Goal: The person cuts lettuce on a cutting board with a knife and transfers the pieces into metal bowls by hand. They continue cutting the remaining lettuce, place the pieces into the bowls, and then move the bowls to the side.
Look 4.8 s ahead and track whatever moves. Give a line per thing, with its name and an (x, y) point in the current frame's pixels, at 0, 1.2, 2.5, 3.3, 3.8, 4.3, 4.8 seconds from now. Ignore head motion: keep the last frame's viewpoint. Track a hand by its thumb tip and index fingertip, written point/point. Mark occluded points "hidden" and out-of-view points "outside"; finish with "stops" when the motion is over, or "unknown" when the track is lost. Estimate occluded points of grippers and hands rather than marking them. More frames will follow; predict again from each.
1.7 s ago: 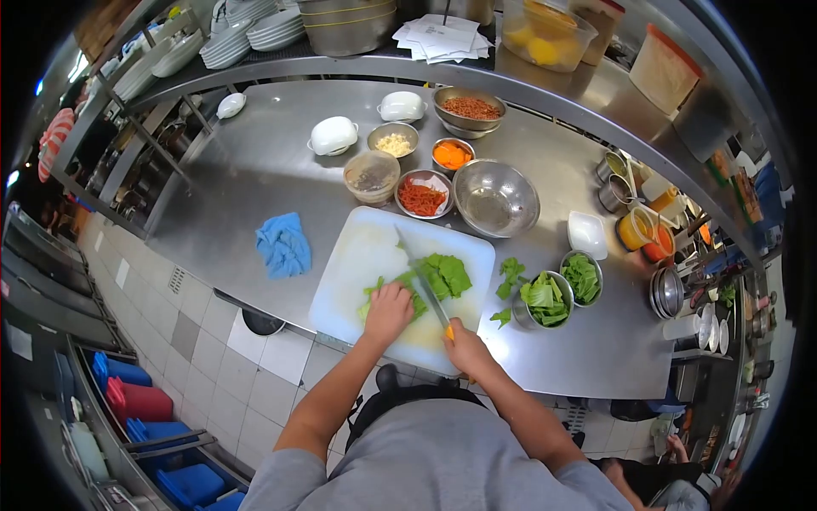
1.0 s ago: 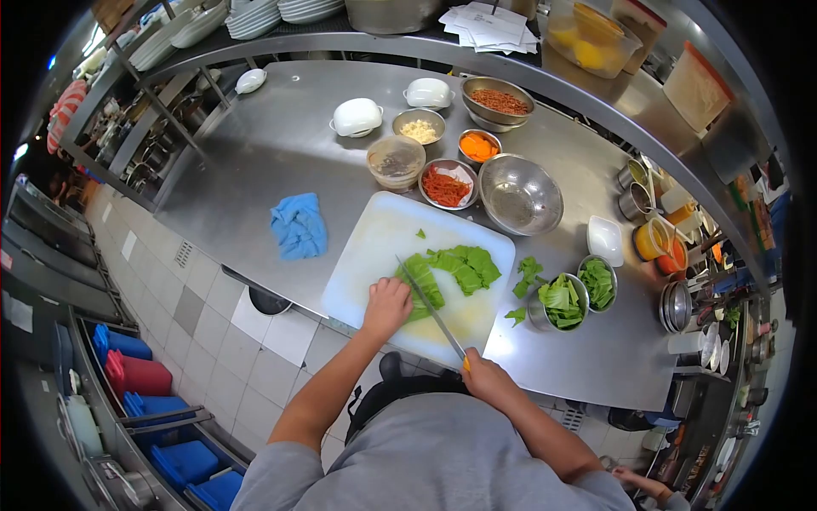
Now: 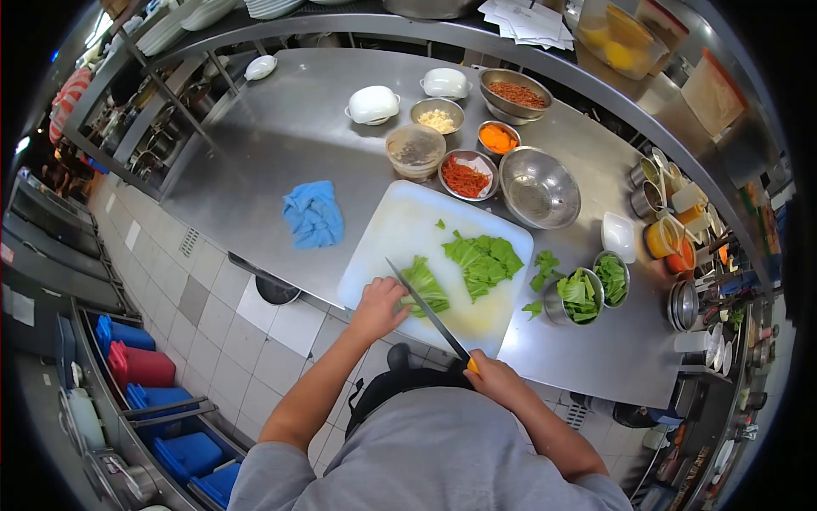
knife with orange handle: (442, 327) (522, 322) (524, 303) stops
loose lettuce scraps: (543, 276) (543, 276) (545, 348) (577, 431) (608, 456) hidden hidden
left hand: (407, 303)/(404, 292) (398, 299)/(396, 288) (480, 328)/(476, 321) (580, 422)/(591, 404) (582, 395)/(581, 387) (569, 388)/(565, 376) (457, 329)/(445, 298)
right hand: (465, 370)/(474, 357) (513, 342)/(528, 331) (551, 350)/(546, 339) (583, 422)/(583, 418) (618, 453)/(618, 454) (616, 429)/(612, 430) (593, 413)/(587, 404)

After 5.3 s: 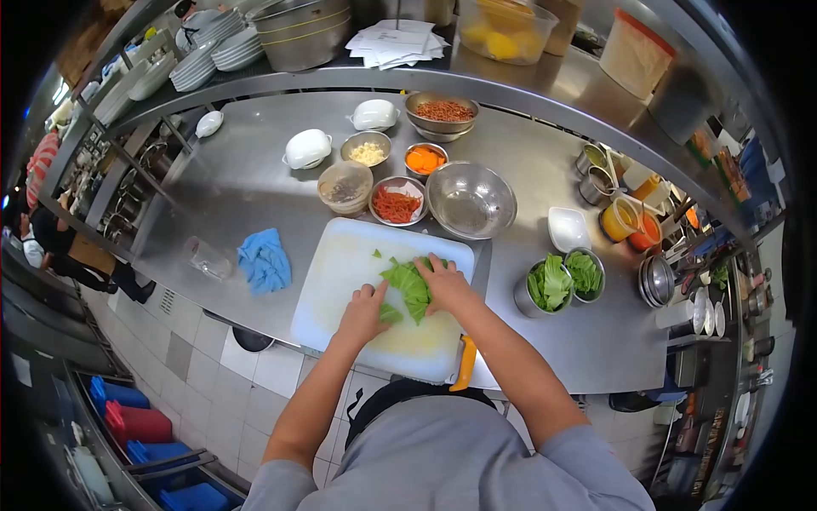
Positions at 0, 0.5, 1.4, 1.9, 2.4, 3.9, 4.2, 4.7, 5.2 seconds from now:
bunch of lettuce leaves: (407, 289) (423, 299) (545, 288) (545, 299) stops
portion of chopped lettuce: (583, 275) (583, 275) (583, 275) (583, 275) (576, 270) (567, 298) (556, 295) (549, 292) (543, 296)
left hand: (388, 323)/(385, 277) (420, 293)/(424, 277) (557, 309)/(561, 274) (551, 315)/(551, 293) (571, 328)/(560, 303) (573, 317)/(581, 289) (564, 311)/(559, 297) (558, 312)/(561, 279) (433, 321)/(401, 294)
right hand: (432, 308)/(416, 258) (432, 298)/(436, 280) (551, 309)/(555, 275) (557, 308)/(553, 288) (591, 276)/(595, 252) (588, 284)/(585, 265) (579, 284)/(576, 276) (558, 309)/(563, 286) (580, 336)/(590, 312)

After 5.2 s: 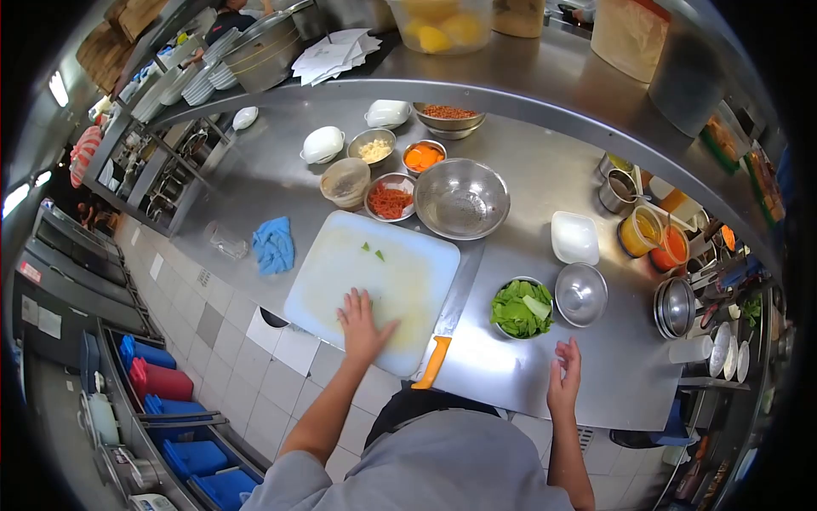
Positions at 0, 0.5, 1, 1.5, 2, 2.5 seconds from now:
small lettuce bits: (373, 252) (368, 275) (342, 314) (315, 371) hidden hidden
left hand: (400, 317)/(371, 286) (384, 283)/(382, 266) (311, 353)/(324, 354) (319, 350)/(323, 358) (455, 450)/(468, 452) (495, 349)/(491, 331)
right hand: (552, 359)/(570, 334) (461, 396)/(461, 384) (356, 316)/(369, 283) (315, 372)/(316, 348) (502, 406)/(477, 400) (578, 485)/(575, 484)

